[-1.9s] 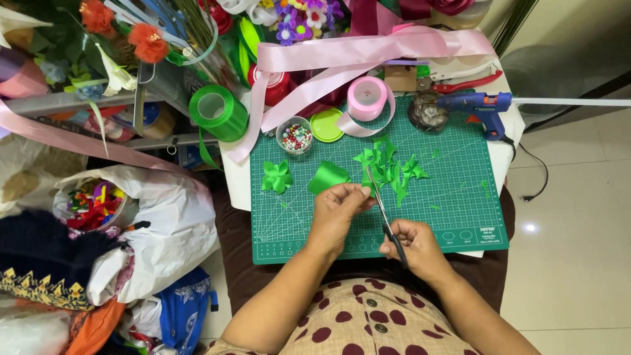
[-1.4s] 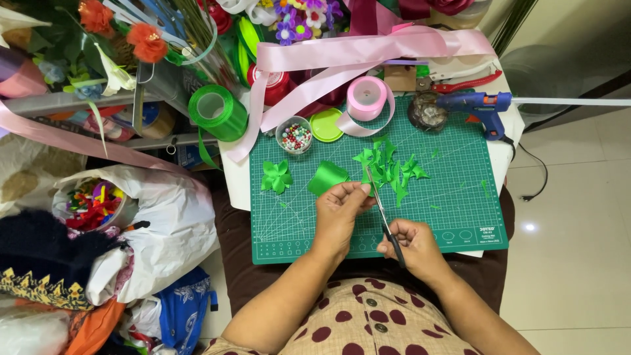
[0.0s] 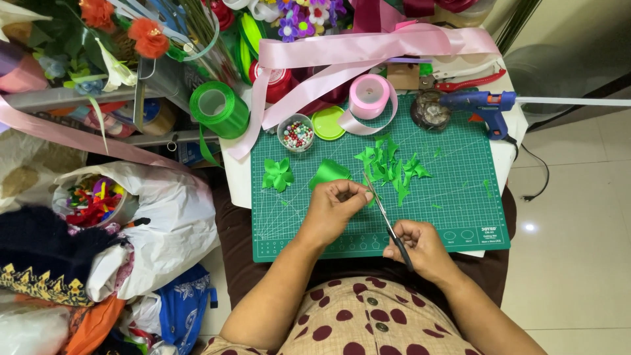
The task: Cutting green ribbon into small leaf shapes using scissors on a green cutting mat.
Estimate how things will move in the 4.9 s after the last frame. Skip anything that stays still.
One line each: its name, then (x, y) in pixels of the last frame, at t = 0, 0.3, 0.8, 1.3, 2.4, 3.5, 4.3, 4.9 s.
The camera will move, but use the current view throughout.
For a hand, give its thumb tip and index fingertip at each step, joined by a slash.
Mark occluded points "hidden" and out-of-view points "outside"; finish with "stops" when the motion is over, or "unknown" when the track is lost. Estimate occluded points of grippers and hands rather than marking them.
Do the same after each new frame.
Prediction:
black-handled scissors: (386, 221) (387, 221) (386, 222) (432, 191) (430, 175) (427, 180) (421, 178) (421, 180)
green ribbon piece: (369, 196) (368, 197) (367, 200) (380, 197) (389, 203) (364, 185) (279, 174) (277, 172)
left hand: (370, 197)/(371, 194) (368, 196)/(370, 194) (367, 197)/(369, 195) (376, 191)/(379, 193) (388, 198)/(383, 184) (357, 187)/(350, 174) (271, 171)/(269, 156) (278, 185)/(277, 170)
right hand: (380, 250)/(391, 246) (381, 250)/(391, 246) (380, 249)/(392, 248) (386, 210)/(401, 198) (390, 197)/(407, 196) (391, 202)/(403, 200) (389, 207)/(401, 205) (391, 207)/(401, 205)

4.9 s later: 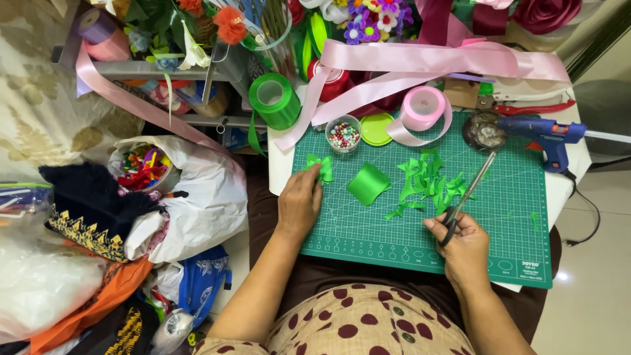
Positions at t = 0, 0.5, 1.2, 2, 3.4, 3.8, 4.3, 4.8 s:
black-handled scissors: (463, 200) (463, 200) (460, 202) (461, 201) (457, 192) (458, 190) (450, 192) (440, 202)
green ribbon piece: (368, 183) (368, 183) (368, 183) (368, 183) (378, 187) (403, 204) (400, 210) (401, 204)
left hand: (317, 181)/(319, 166) (319, 179)/(315, 162) (308, 167)/(303, 149) (309, 170)/(294, 150) (369, 183)/(365, 181) (392, 198)/(391, 197) (396, 204)/(396, 197) (403, 211)/(400, 209)
right hand: (427, 222)/(438, 221) (427, 221)/(438, 220) (427, 220)/(438, 221) (428, 219)/(439, 219) (417, 202)/(431, 197) (415, 211)/(425, 206) (409, 212)/(422, 210) (407, 213)/(421, 211)

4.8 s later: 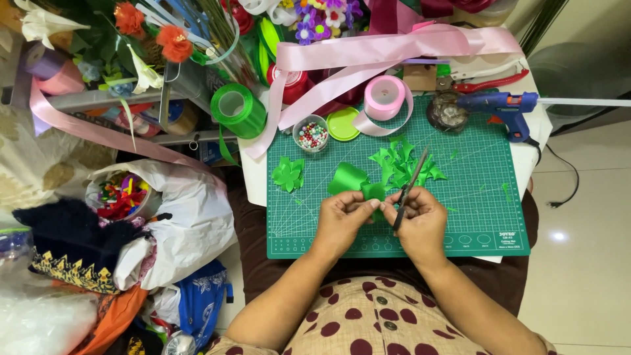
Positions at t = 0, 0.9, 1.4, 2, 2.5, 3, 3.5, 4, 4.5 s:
black-handled scissors: (409, 188) (414, 185) (415, 184) (418, 180) (413, 184) (414, 182) (420, 179) (404, 180) (407, 179)
green ribbon piece: (374, 195) (376, 206) (377, 207) (380, 208) (379, 207) (379, 208) (376, 212) (379, 216) (381, 215)
left hand: (376, 202)/(373, 200) (377, 206)/(379, 216) (374, 207)/(372, 202) (374, 209)/(375, 200) (372, 209)/(373, 201) (372, 209)/(373, 201) (368, 205)/(371, 198) (369, 209)/(379, 204) (373, 208)/(382, 202)

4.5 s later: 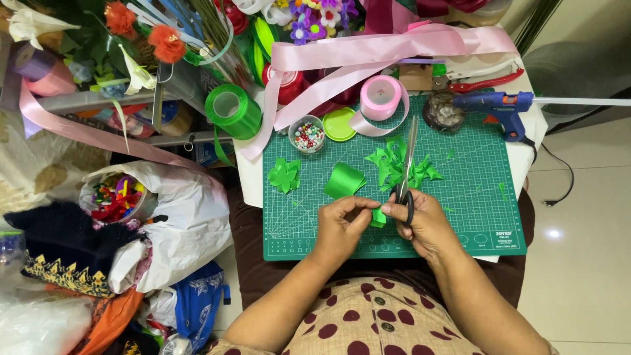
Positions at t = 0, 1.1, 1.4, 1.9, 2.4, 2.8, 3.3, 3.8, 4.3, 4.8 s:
black-handled scissors: (405, 179) (414, 176) (413, 174) (409, 182) (412, 177) (413, 177) (409, 179) (415, 180) (422, 180) (421, 179)
green ribbon piece: (379, 216) (379, 212) (379, 213) (380, 221) (375, 208) (374, 204) (379, 217) (380, 213) (377, 202) (373, 197)
left hand: (370, 209)/(380, 203) (366, 202)/(362, 177) (377, 214)/(362, 177) (377, 222)/(365, 177) (373, 210)/(356, 174) (374, 208)/(359, 176) (375, 213)/(361, 175) (374, 209)/(358, 173) (379, 209)/(354, 175) (373, 203)/(345, 173)

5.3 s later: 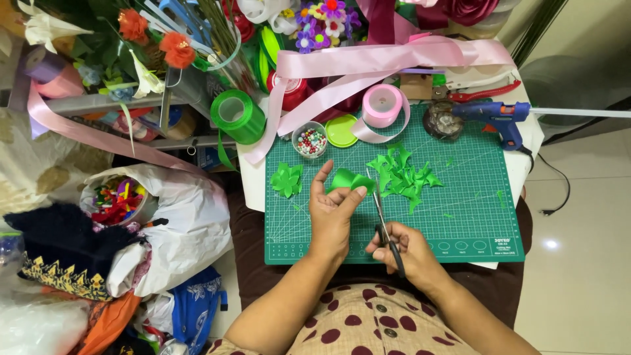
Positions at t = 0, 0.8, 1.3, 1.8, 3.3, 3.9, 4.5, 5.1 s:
black-handled scissors: (382, 219) (381, 220) (433, 193) (431, 192) (379, 222) stops
green ribbon piece: (363, 184) (366, 188) (380, 207) (387, 210) (366, 191) (365, 191) (361, 192) (363, 198)
left hand: (362, 191)/(328, 166) (369, 196)/(330, 167) (381, 216)/(353, 168) (386, 217)/(361, 174) (370, 198)/(330, 165) (368, 197)/(332, 165) (363, 197)/(334, 165) (361, 196)/(329, 162)
right hand: (370, 254)/(371, 241) (369, 253)/(371, 241) (395, 218)/(400, 204) (390, 212)/(403, 208) (368, 252)/(369, 243) (371, 245)/(376, 245) (369, 248)/(378, 248) (370, 249)/(380, 250)

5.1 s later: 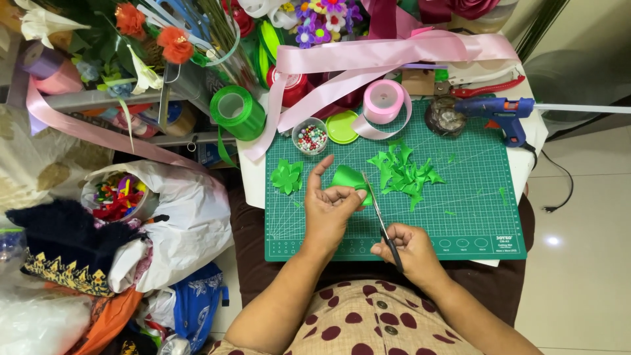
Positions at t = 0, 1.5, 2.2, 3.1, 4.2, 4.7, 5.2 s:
black-handled scissors: (382, 221) (385, 224) (402, 219) (418, 194) (410, 207) (388, 217) (392, 217)
green ribbon piece: (365, 195) (368, 206) (386, 200) (399, 223) (375, 183) (376, 183) (382, 187)
left hand: (363, 193)/(330, 159) (368, 201)/(344, 155) (387, 193)/(370, 143) (400, 216)/(401, 159) (373, 187)/(334, 153) (374, 185)/(338, 152) (380, 190)/(344, 156)
right hand: (372, 246)/(382, 247) (378, 251)/(389, 251) (396, 247)/(407, 247) (401, 226)/(399, 230) (384, 240)/(389, 223) (377, 253)/(383, 246) (380, 247)/(386, 244)

